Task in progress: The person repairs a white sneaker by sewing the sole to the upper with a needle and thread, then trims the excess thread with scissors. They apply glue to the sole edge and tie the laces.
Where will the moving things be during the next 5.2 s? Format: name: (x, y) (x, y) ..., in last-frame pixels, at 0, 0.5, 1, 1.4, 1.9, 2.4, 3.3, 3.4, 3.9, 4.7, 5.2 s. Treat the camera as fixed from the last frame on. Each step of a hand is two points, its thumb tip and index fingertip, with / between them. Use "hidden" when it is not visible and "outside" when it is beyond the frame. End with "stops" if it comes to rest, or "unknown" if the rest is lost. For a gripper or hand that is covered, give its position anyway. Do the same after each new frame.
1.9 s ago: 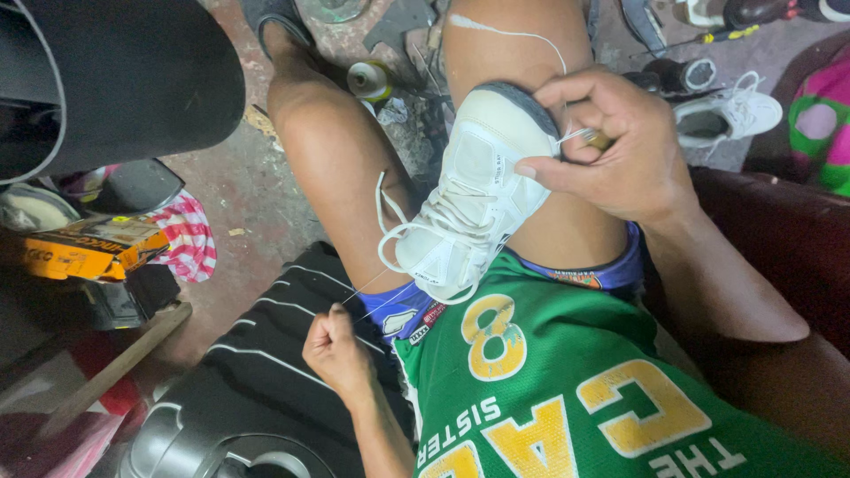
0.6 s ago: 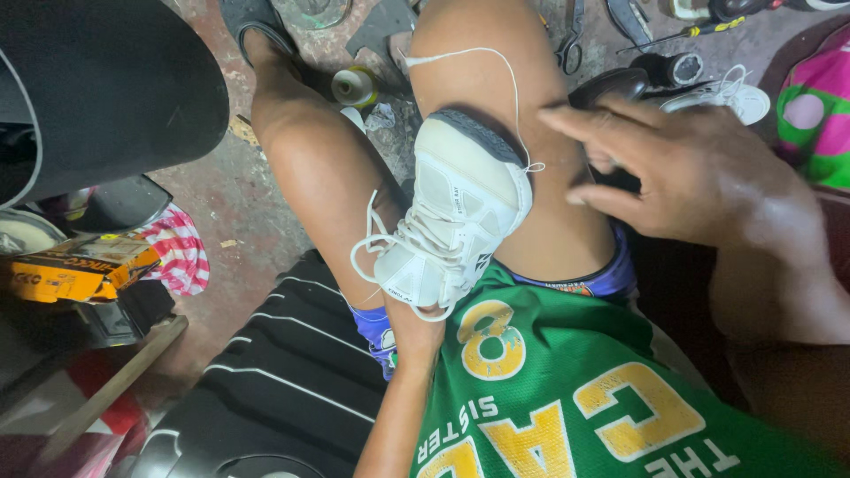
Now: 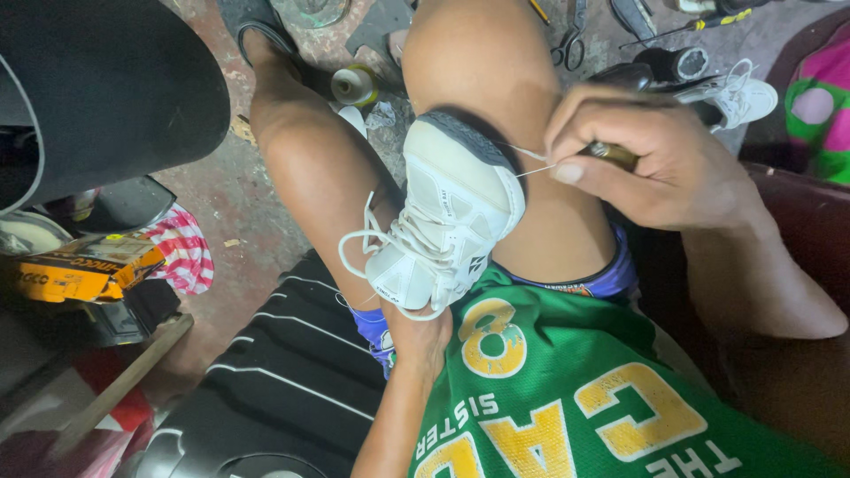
white sneaker: (449, 216) (450, 221) (439, 233) (436, 222) (437, 210) (441, 218) (455, 223) (453, 222) (459, 227) (492, 198) (468, 222)
sewing awl with brass-colored handle: (604, 151) (533, 202) (553, 181) (570, 162) hidden hidden hidden hidden hidden hidden hidden
white thread: (534, 170) (523, 167) (509, 163) (495, 159) (533, 115) (520, 111) (520, 111) (520, 111) (520, 111) (357, 298) (545, 99)
left hand: (433, 269)/(414, 242) (458, 284)/(450, 254) (460, 291)/(449, 265) (465, 205)/(457, 173) (453, 196)/(448, 165) (452, 198)/(448, 168) (438, 210)/(440, 182) (441, 213)/(444, 185) (435, 263)/(442, 233) (410, 297)/(394, 291) (413, 308)/(425, 294)
right hand: (557, 168)/(563, 163) (487, 204)/(502, 199) (453, 199)/(478, 186) (589, 131)/(538, 155) (537, 174)/(521, 153) (533, 180)/(498, 163) (575, 187)/(522, 158) (557, 185)/(526, 165) (523, 183)/(550, 173) (596, 151)/(595, 133) (558, 178)/(564, 157)

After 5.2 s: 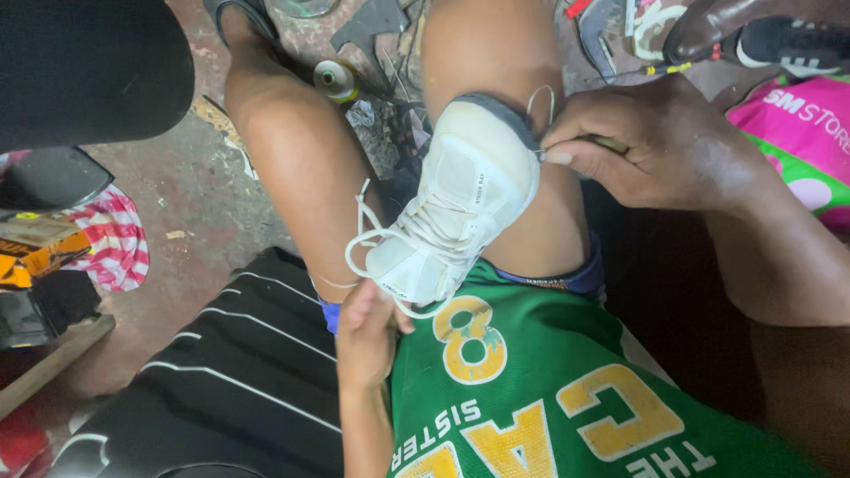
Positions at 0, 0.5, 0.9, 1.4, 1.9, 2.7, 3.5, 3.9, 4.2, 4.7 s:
white sneaker: (462, 202) (451, 204) (451, 195) (450, 205) (453, 202) (443, 204) (443, 204) (443, 201) (439, 203) (437, 206)
sewing awl with brass-colored handle: hidden hidden hidden hidden hidden (547, 148) (555, 145) (559, 144) (562, 143) (602, 113)
white thread: (539, 93) (527, 93) (527, 155) (527, 171) (529, 168) (523, 162) (524, 160) (524, 160) (525, 159) hidden
left hand: (393, 295)/(404, 282) (457, 227)/(456, 211) (440, 230)/(440, 214) (444, 223)/(444, 208) (444, 220)/(444, 205) (442, 219)/(442, 205) (452, 221)/(451, 204) stops
right hand: (552, 162)/(557, 143) (554, 163)/(554, 140) (563, 159)/(557, 139) (561, 172)/(549, 156) (581, 159)/(577, 143) (558, 165)/(600, 138) (576, 162)/(554, 142) (567, 149)/(597, 135) (566, 174)/(629, 133) (556, 176)/(539, 120)

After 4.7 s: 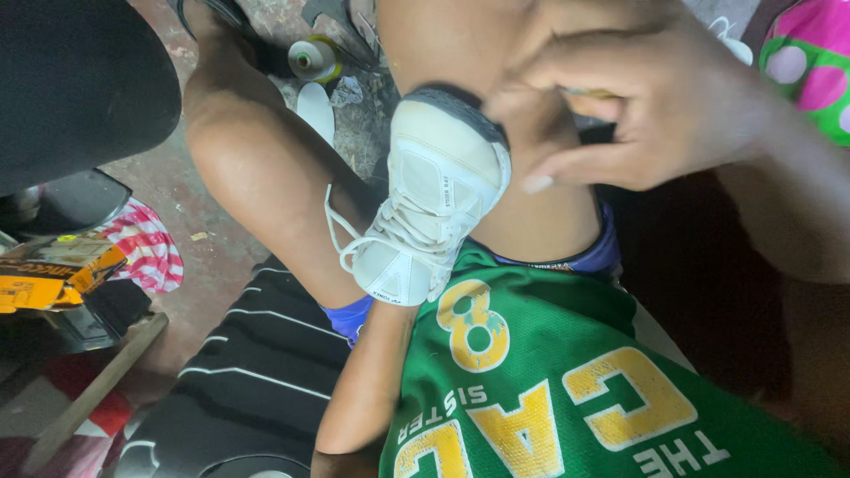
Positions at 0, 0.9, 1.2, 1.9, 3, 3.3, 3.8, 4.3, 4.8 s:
white sneaker: (434, 197) (421, 197) (424, 201) (429, 201) (426, 211) (425, 213) (430, 220) (448, 212) (449, 208)
left hand: (450, 208)/(446, 187) (427, 194)/(420, 172) (441, 162)/(434, 139) (499, 47)/(489, 20) (498, 49)/(489, 22) (495, 50)/(486, 22) (496, 56)/(487, 27) (485, 89)/(476, 61) (374, 310)/(386, 297)
right hand: (537, 176)/(513, 109) (514, 157)/(487, 139) (527, 160)/(492, 142) (535, 138)/(504, 132) (554, 164)/(496, 160) (544, 156)/(498, 157) (530, 155)/(511, 151) (545, 155)/(556, 142) (545, 160)/(545, 147)

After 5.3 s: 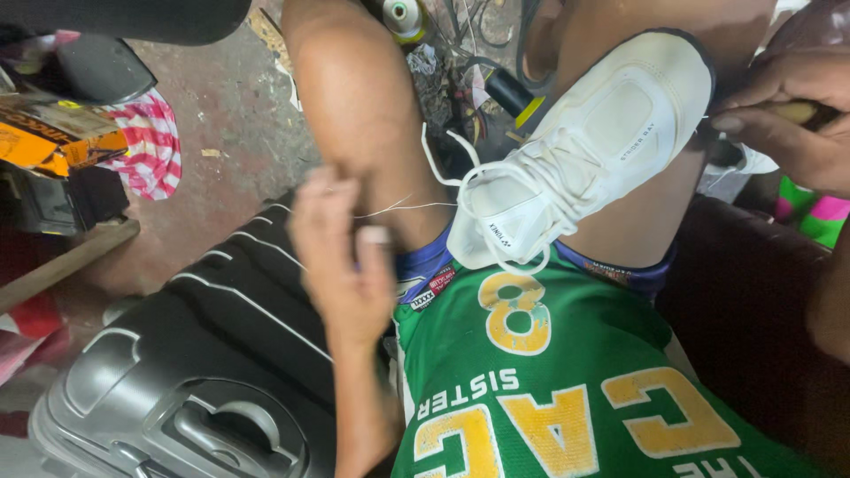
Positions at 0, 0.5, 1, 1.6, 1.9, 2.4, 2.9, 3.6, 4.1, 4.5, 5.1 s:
white sneaker: (584, 150) (560, 147) (527, 159) (520, 165) (525, 161) (520, 154) (511, 161) (541, 143) (589, 69) (619, 58) (615, 93)
sewing awl with brass-colored handle: (786, 113) hidden hidden hidden hidden hidden (674, 101) (738, 109) (737, 114) (722, 99) (709, 111)
white thread: (405, 206) (400, 244) (511, 189) (611, 140) (618, 142) (623, 135) (628, 125) (664, 119) (692, 82) (671, 75) (658, 98)
left hand: (368, 228)/(347, 189) (356, 271)/(369, 270) (485, 207)/(486, 203) (503, 192)/(509, 189) (503, 191)/(511, 187) (499, 186)/(509, 179) (494, 191)/(506, 182) (425, 219)/(433, 199) (674, 119)/(705, 80) (653, 84)/(663, 54) (644, 98)/(647, 15)
right hand: (724, 113)/(730, 109) (694, 129)/(691, 105) (694, 131)/(680, 106) (710, 132)/(693, 116) (715, 134)/(694, 111) (712, 126)/(689, 108) (668, 118)/(722, 102) (706, 133)/(787, 126) (688, 125)/(758, 122) (667, 110)/(683, 72) (668, 135)/(673, 117)

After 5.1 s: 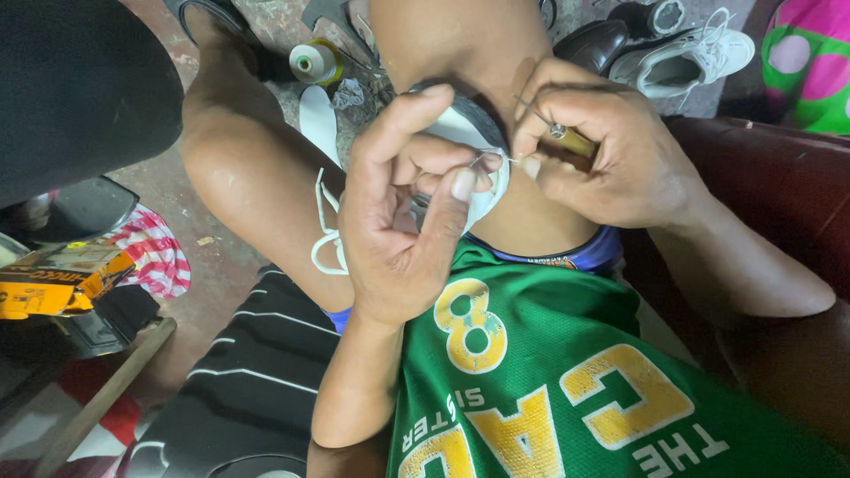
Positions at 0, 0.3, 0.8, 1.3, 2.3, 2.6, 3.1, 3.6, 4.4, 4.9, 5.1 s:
white sneaker: (432, 186) (446, 199) (418, 174) (413, 175) (438, 171) (446, 199) (452, 177) (437, 188) (436, 171) stops
sewing awl with brass-colored handle: (563, 135) (565, 149) (651, 141) (565, 160) (588, 143) (595, 137) (577, 98) (571, 103) (561, 111) (592, 66) (561, 80)
white thread: (494, 155) (484, 150) (563, 158) (501, 188) (541, 169) (553, 150) (545, 113) (532, 108) (513, 109) (511, 113) (490, 110)
left hand: (466, 175)/(426, 109) (451, 163)/(417, 96) (498, 172)/(513, 102) (515, 197)/(483, 82) (490, 217)/(483, 141) (310, 304)/(308, 303) (406, 261)/(403, 272) (291, 328)/(281, 330) (412, 253)/(407, 235) (405, 244)/(388, 229) (405, 243)/(386, 229)
right hand: (536, 167)/(528, 156) (508, 158)/(515, 140) (641, 180)/(628, 178) (520, 191)/(532, 168) (564, 161)/(550, 120) (528, 194)/(545, 73) (514, 139)/(520, 64) (492, 142)/(510, 61) (512, 184)/(510, 29) (527, 107)/(525, 54) (491, 104)/(508, 82)

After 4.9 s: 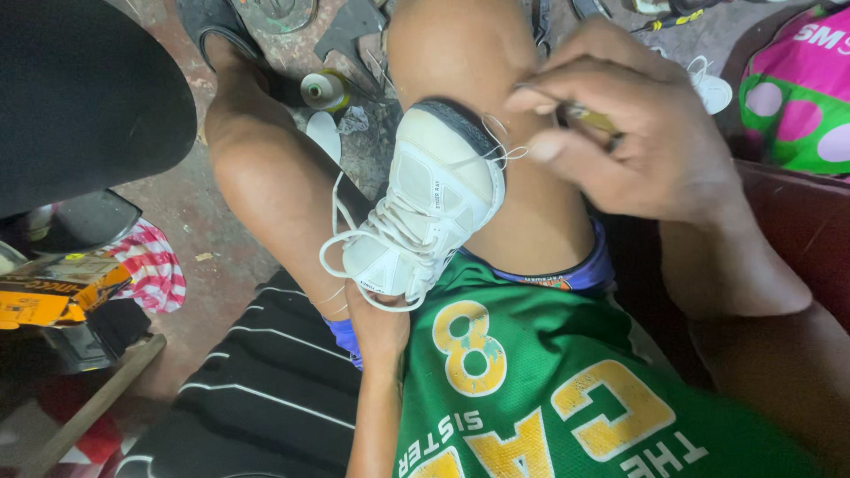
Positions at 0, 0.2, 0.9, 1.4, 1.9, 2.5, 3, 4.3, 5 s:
white sneaker: (432, 202) (430, 202) (424, 209) (427, 216) (436, 215) (429, 222) (432, 220) (441, 219) (452, 204)
sewing awl with brass-colored handle: (579, 117) (552, 126) (535, 157) (523, 180) (579, 155) (639, 129) hidden hidden hidden
white thread: (507, 151) (489, 147) (522, 166) (339, 296) (344, 309) (449, 128) (449, 128) (449, 128) (276, 366)
left hand: (403, 268)/(387, 253) (402, 267)/(385, 252) (384, 264)/(377, 250) (414, 272)/(406, 250) (423, 283)/(410, 254) (435, 216)/(428, 189) (424, 220)/(422, 195) (430, 232)/(438, 209) (245, 358)/(243, 360)
right hand: (523, 148)/(522, 104) (491, 143)/(506, 126) (536, 169)/(535, 158) (484, 192)/(496, 201) (451, 199)/(471, 190) (650, 77)/(612, 84) (525, 185)/(494, 168) (516, 157)/(520, 158) (545, 150)/(541, 146)

